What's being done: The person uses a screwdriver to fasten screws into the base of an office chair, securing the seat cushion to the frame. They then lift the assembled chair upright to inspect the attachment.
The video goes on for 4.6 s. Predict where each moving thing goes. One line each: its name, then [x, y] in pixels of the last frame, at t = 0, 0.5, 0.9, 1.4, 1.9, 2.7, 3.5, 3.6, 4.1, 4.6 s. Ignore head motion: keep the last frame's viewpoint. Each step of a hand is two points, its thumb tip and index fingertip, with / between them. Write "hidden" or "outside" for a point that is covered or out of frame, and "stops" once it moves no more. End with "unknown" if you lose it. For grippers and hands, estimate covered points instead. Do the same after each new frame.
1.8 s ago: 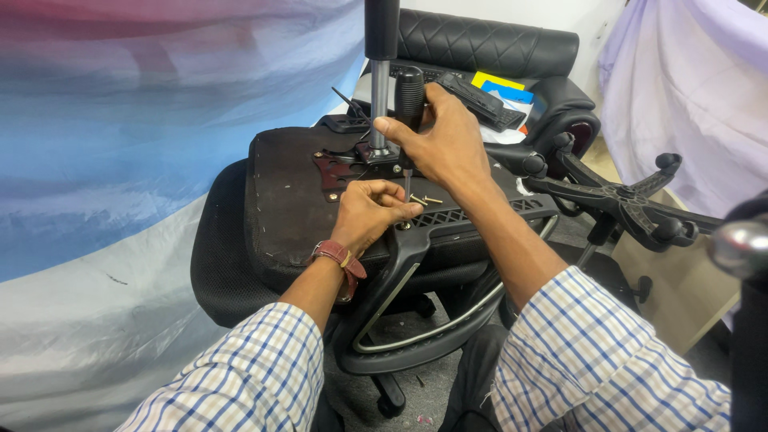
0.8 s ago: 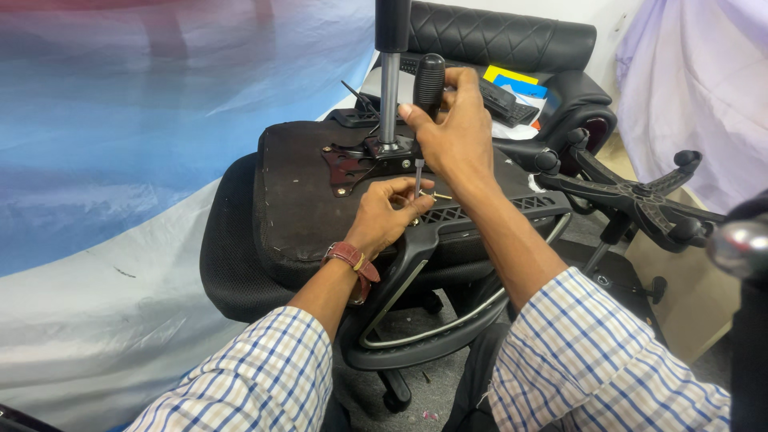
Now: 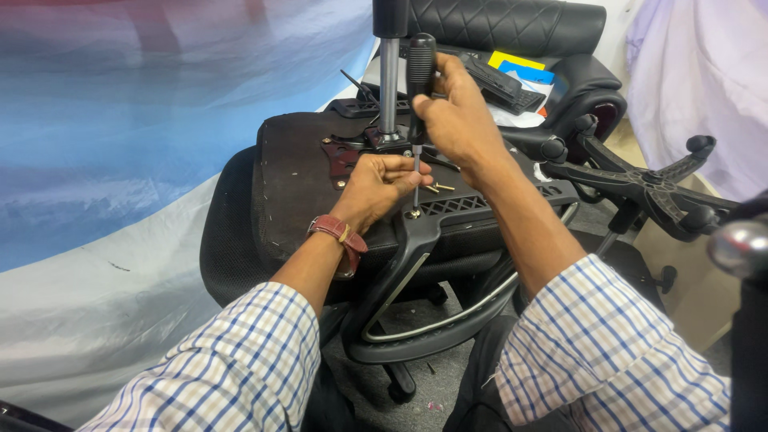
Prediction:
black-handled screwdriver: [419, 110] [421, 106] [432, 112] [435, 106] [434, 108] [432, 107] [432, 107] [426, 108] [438, 107] [444, 115]
left hand: [424, 176]/[429, 169] [429, 187]/[431, 170] [434, 199]/[421, 191] [423, 193]/[430, 181] [434, 201]/[431, 184] [422, 198]/[429, 177] [429, 200]/[438, 189] [430, 204]/[429, 190] [430, 194]/[437, 181] [430, 204]/[420, 190]
right hand: [414, 93]/[425, 58] [404, 110]/[438, 65] [403, 110]/[434, 81] [421, 104]/[454, 68] [404, 114]/[432, 86] [415, 116]/[428, 87] [412, 114]/[427, 89] [410, 117]/[427, 87] [416, 114]/[426, 94] [407, 120]/[429, 90]

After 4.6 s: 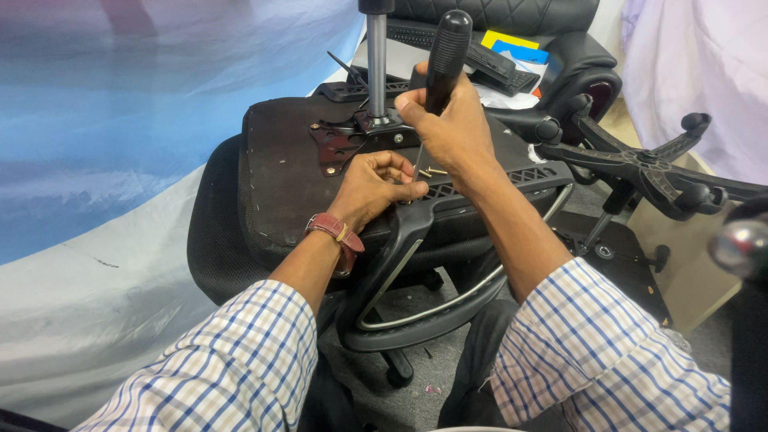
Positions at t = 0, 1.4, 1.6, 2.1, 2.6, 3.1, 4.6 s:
black-handled screwdriver: [437, 98] [418, 79] [419, 89] [420, 101] [420, 91] [417, 89] [424, 104]
left hand: [424, 191]/[414, 177] [421, 180]/[420, 171] [421, 181]/[421, 172] [420, 178]/[427, 174] [424, 186]/[418, 179] [427, 172]/[421, 161] [429, 172]/[429, 158]
right hand: [398, 103]/[421, 71] [402, 78]/[439, 37] [392, 68]/[436, 59] [404, 55]/[446, 50] [401, 69]/[438, 42] [395, 71]/[435, 41] [410, 72]/[440, 27]

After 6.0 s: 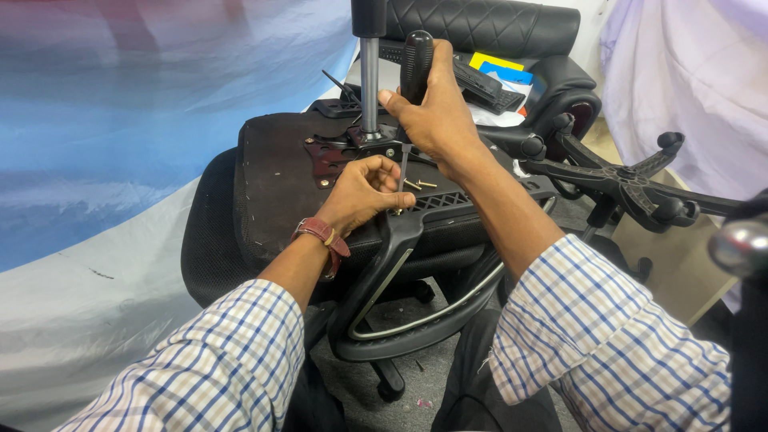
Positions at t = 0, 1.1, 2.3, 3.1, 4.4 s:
black-handled screwdriver: [409, 106] [408, 104] [409, 109] [389, 116] [411, 118]
left hand: [412, 201]/[403, 182] [419, 186]/[407, 165] [415, 174]/[418, 166] [401, 182]/[410, 169] [414, 188]/[414, 172]
right hand: [383, 97]/[416, 57] [384, 93]/[413, 49] [399, 41]/[409, 40] [377, 64]/[391, 34] [390, 71]/[416, 43]

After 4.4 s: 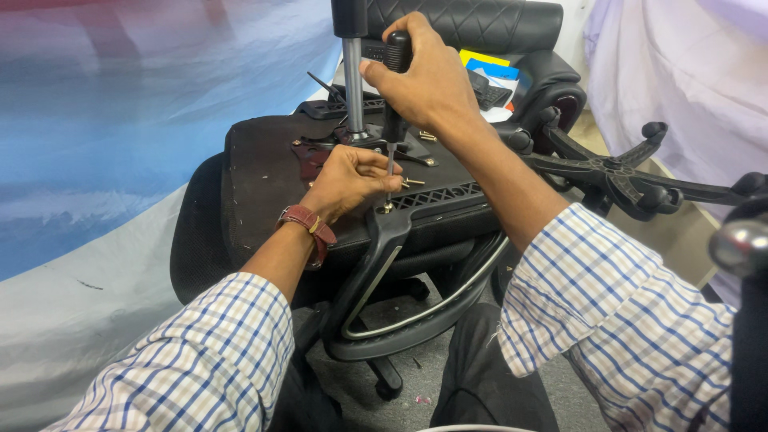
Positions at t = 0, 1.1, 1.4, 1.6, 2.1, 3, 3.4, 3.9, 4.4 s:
black-handled screwdriver: [394, 115] [385, 111] [386, 106] [387, 101] [387, 98] [387, 109] [389, 105] [395, 113] [397, 109]
right hand: [370, 68]/[395, 39] [367, 80]/[389, 32] [359, 83]/[389, 26] [361, 86]/[389, 21] [356, 88]/[391, 17] [376, 53]/[395, 24] [384, 50]/[392, 30] [380, 58]/[409, 60] [374, 70]/[404, 67]

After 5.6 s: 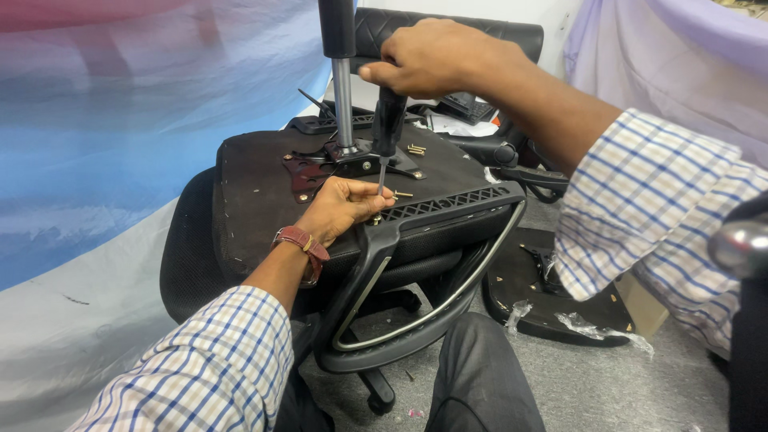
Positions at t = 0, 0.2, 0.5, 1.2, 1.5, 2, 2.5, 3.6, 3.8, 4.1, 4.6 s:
black-handled screwdriver: [388, 130] [387, 133] [395, 134] [389, 126] [404, 134] [377, 125] [381, 113] [385, 120] [389, 121] [384, 127] [386, 120]
right hand: [365, 76]/[396, 78] [371, 94]/[380, 81] [377, 95]/[391, 89] [390, 84]/[428, 80] [405, 111]/[409, 90] [362, 110]/[365, 63] [361, 98]/[387, 33] [357, 123]/[389, 71] [356, 125]/[397, 65] [365, 121]/[401, 62] [370, 111]/[394, 51]

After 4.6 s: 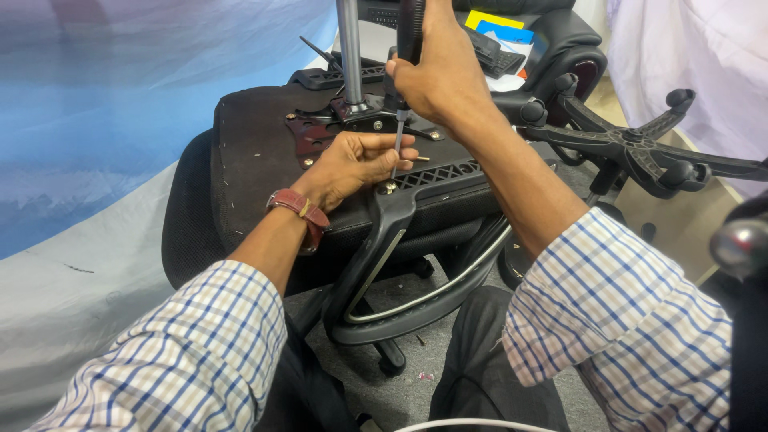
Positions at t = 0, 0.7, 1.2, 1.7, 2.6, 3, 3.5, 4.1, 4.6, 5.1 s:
black-handled screwdriver: [406, 74] [404, 65] [396, 69] [392, 71] [406, 67] [411, 68] [399, 64] [397, 58] [400, 62] [399, 65]
left hand: [398, 157]/[409, 143] [405, 159]/[416, 148] [406, 168]/[399, 151] [401, 168]/[394, 156] [402, 171]/[413, 160] [410, 175]/[404, 164] [407, 165]/[412, 155] [412, 162]/[420, 154] [414, 169]/[411, 158] [409, 169]/[410, 158]
right hand: [387, 64]/outside [384, 62]/outside [368, 69]/outside [361, 63]/outside [388, 53]/[415, 3] [376, 53]/[411, 5] [370, 58]/outside [371, 50]/outside [379, 60]/outside [376, 41]/outside

